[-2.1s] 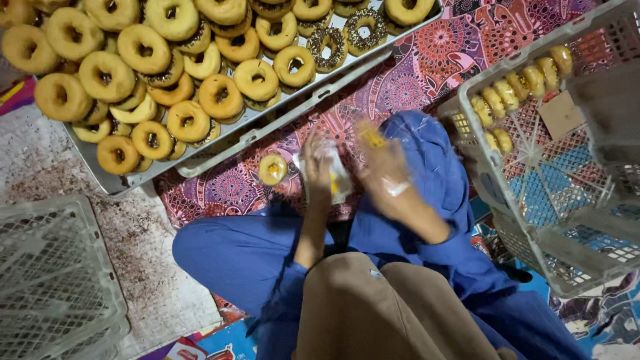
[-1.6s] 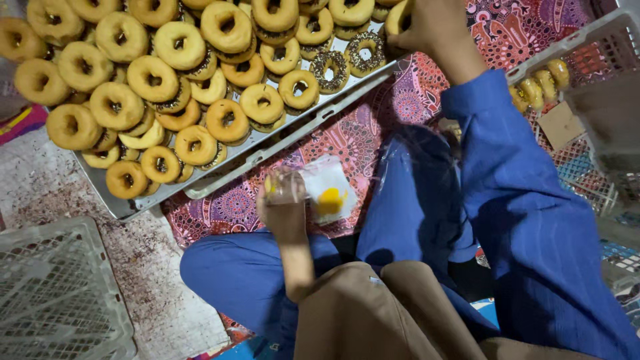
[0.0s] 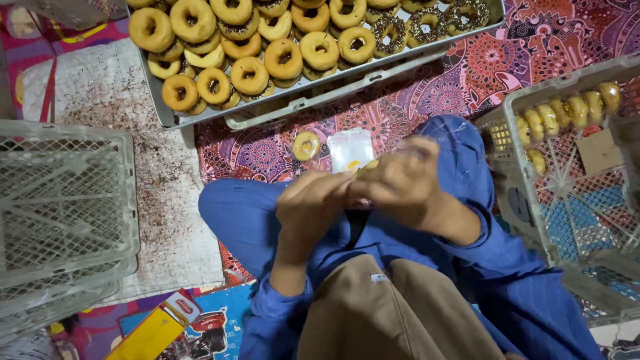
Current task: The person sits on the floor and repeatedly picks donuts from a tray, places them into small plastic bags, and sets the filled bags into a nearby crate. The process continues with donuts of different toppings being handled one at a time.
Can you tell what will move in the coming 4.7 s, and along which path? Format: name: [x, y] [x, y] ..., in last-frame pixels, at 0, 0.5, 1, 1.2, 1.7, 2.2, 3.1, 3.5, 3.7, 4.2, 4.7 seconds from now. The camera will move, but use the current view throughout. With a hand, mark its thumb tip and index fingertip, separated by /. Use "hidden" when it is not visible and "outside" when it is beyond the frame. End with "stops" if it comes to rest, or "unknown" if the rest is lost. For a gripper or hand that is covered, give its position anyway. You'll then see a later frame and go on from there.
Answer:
chocolate sprinkle donut: [368, 172] [295, 182] [299, 161] [306, 141] stops
chocolate sprinkle donut: [356, 45] [356, 45] [356, 45] [356, 45] [356, 45] [353, 46] [298, 141] [353, 190] [338, 155] [303, 167] [297, 176]
clear plastic bag with yellow logo: [365, 174] [295, 178] [300, 161] [306, 141] stops
clear plastic bag with yellow logo: hidden hidden [349, 163] [349, 160] [371, 115] [285, 142] [296, 141] [352, 184] [339, 158] [304, 167] [312, 173]
left hand: [352, 185]/[349, 184] [271, 158]/[275, 161] [281, 163]/[280, 167] [296, 135]/[289, 127] [367, 144]/[365, 125] [266, 143]/[280, 133] [298, 145]/[283, 122] [335, 164]/[333, 161] [334, 175]/[333, 172] [310, 172]/[306, 166] [319, 173]/[315, 172]
right hand: [370, 186]/[366, 174] [312, 170]/[313, 158] [345, 171]/[348, 161] [350, 153]/[350, 147] [363, 153]/[362, 131] [352, 58]/[367, 40] [324, 148]/[323, 136] [362, 149]/[354, 133] [352, 177]/[346, 166] [389, 115]/[395, 107] [337, 187]/[321, 173]

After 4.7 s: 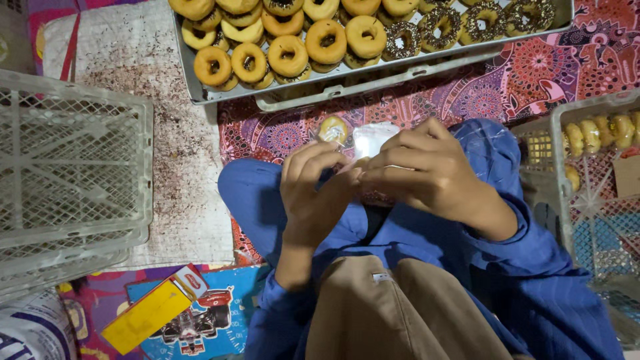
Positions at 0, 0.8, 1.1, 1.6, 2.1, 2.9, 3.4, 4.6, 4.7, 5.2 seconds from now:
bagged donut: hidden hidden hidden hidden hidden [339, 135] outside hidden hidden hidden
chocolate sprinkle donut: [334, 130] [334, 130] [334, 130] [334, 130] [334, 130] [336, 136] outside [595, 171] stops
chocolate sprinkle donut: [327, 169] [314, 176] [293, 185] [297, 195] [282, 189] [339, 130] [639, 161] hidden hidden hidden
clear plastic bag with yellow logo: [334, 130] [334, 130] [334, 130] [334, 130] [334, 130] [337, 135] outside hidden hidden hidden
clear plastic bag with yellow logo: [352, 170] [315, 172] [294, 187] [300, 190] [283, 192] [336, 133] [624, 165] hidden hidden hidden
left hand: [358, 170]/[357, 170] [294, 140]/[294, 145] [276, 185]/[274, 186] [278, 161]/[276, 162] [266, 194]/[262, 197] [332, 128]/[334, 114] [409, 153]/[404, 139] [378, 176]/[359, 156] [375, 174]/[360, 158] [367, 143]/[363, 140]
right hand: [377, 188]/[362, 172] [337, 158]/[336, 151] [305, 195]/[308, 183] [316, 186]/[319, 178] [302, 200]/[301, 199] [343, 140]/[356, 136] [609, 161]/outside [372, 155]/[374, 133] [373, 151]/[372, 140] [379, 154]/[376, 152]

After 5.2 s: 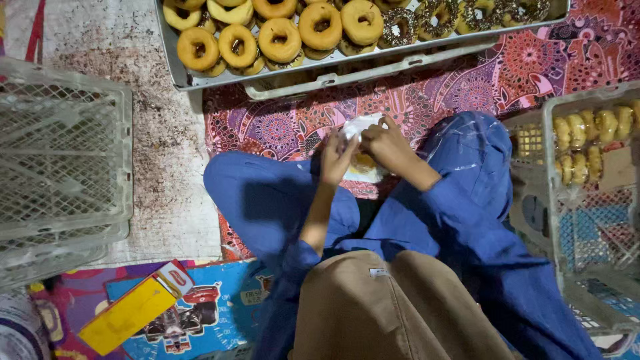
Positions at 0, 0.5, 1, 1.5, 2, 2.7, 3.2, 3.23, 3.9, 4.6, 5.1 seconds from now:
chocolate sprinkle donut: [361, 22] [361, 22] [361, 22] [351, 23] [336, 143] [358, 170] [381, 164] [386, 167] [322, 191] [262, 206] [253, 169]
clear plastic bag with yellow logo: [363, 148] [432, 129] [361, 127] [282, 131] [315, 132] [349, 163] [382, 165] [387, 168] [321, 185] [260, 203] [250, 167]
left hand: [356, 137]/[351, 134] [366, 147]/[367, 147] [330, 126]/[343, 111] [257, 129]/[269, 118] [288, 125]/[293, 106] [312, 142]/[304, 122] [373, 195]/[373, 191] [370, 193]/[370, 190] [297, 175]/[292, 171] [230, 183]/[228, 184] [222, 165]/[222, 168]
right hand: [369, 149]/[366, 146] [430, 153]/[419, 125] [355, 175]/[354, 138] [342, 35]/[373, 5] [342, 163]/[356, 132] [363, 192]/[353, 179] [387, 194]/[384, 175] [387, 193]/[383, 175] [429, 141]/[424, 136] [274, 203]/[277, 195] [259, 155]/[259, 154]

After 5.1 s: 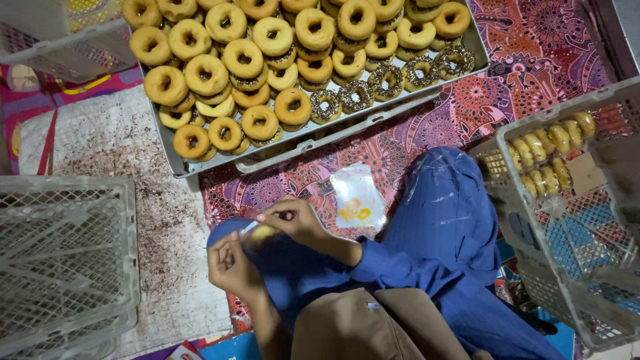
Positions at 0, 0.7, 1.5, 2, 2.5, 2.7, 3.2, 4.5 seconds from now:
chocolate sprinkle donut: [260, 233] [242, 223] [298, 181] [300, 178] [298, 178] [298, 178] [303, 185] [303, 185]
chocolate sprinkle donut: [292, 106] [292, 106] [292, 106] [292, 106] [292, 106] [292, 106] [292, 106] [284, 116]
clear plastic bag with yellow logo: [257, 232] [242, 225] [298, 181] [300, 178] [298, 178] [298, 178] [303, 185] [303, 185]
clear plastic bag with yellow logo: hidden hidden [348, 198] [351, 195] [350, 196] [350, 194] [360, 193] [262, 209]
left hand: [232, 235]/[232, 237] [229, 245]/[229, 250] [294, 186]/[285, 188] [314, 186]/[304, 169] [320, 191]/[309, 175] [327, 198]/[320, 185] [355, 205]/[355, 192] [238, 209]/[248, 197]
right hand: [264, 220]/[264, 219] [266, 231]/[267, 231] [349, 189]/[345, 179] [344, 201]/[346, 196] [345, 199]/[347, 197] [346, 203]/[349, 204] [369, 215]/[365, 204] [286, 133]/[292, 109]

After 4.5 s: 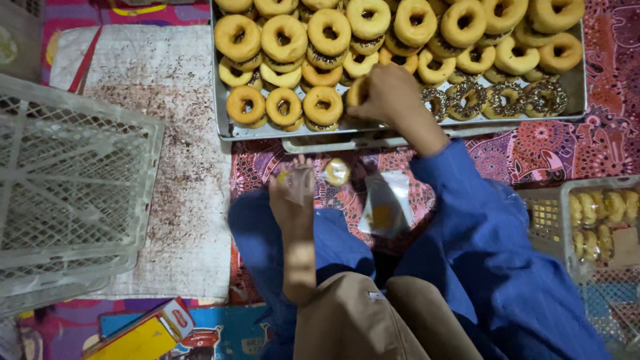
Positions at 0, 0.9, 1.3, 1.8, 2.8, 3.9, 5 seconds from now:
chocolate sprinkle donut: [359, 94] [374, 205] [384, 221] [438, 282] [367, 276] [368, 280] [300, 238]
clear plastic bag with yellow logo: [295, 183] [373, 205] [383, 221] [435, 274] [369, 274] [369, 273] [300, 241]
left hand: [269, 176]/[283, 166] [365, 199]/[376, 165] [379, 212]/[390, 189] [430, 253]/[425, 247] [354, 281]/[350, 279] [343, 244]/[340, 243] [278, 251]/[274, 247]
right hand: [351, 112]/[365, 88] [405, 232]/[412, 214] [422, 251]/[431, 243] [466, 254]/[475, 237] [473, 197]/[469, 179] [395, 269]/[400, 265] [321, 246]/[319, 251]

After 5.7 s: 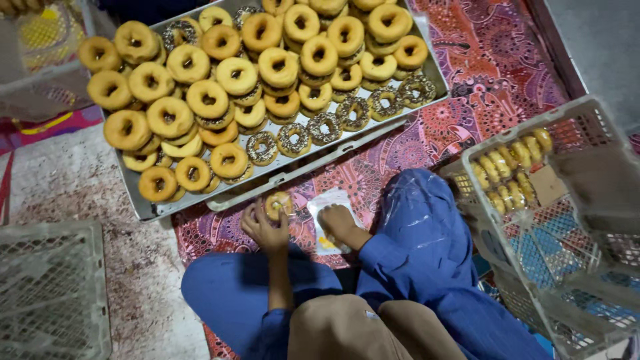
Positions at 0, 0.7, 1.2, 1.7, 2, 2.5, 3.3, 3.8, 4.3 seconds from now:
chocolate sprinkle donut: [228, 160] [228, 160] [228, 160] [221, 169] [244, 209] [265, 253] [367, 301] [392, 312] [362, 283]
clear plastic bag with yellow logo: [331, 222] [330, 214] [275, 240] [222, 251] [237, 236] [266, 239] [360, 285] [379, 286] [354, 263]
left hand: [282, 211]/[260, 200] [338, 234]/[340, 223] [252, 242]/[266, 224] [189, 259]/[198, 255] [200, 249]/[208, 235] [256, 245]/[259, 215] [346, 266]/[340, 261] [363, 309]/[358, 276] [353, 298]/[358, 290]
right hand: [325, 223]/[327, 222] [339, 248]/[334, 236] [285, 283]/[262, 258] [223, 182]/[239, 158] [261, 225]/[259, 185] [291, 265]/[281, 242] [365, 259]/[365, 248] [389, 279]/[391, 262] [387, 298]/[370, 283]

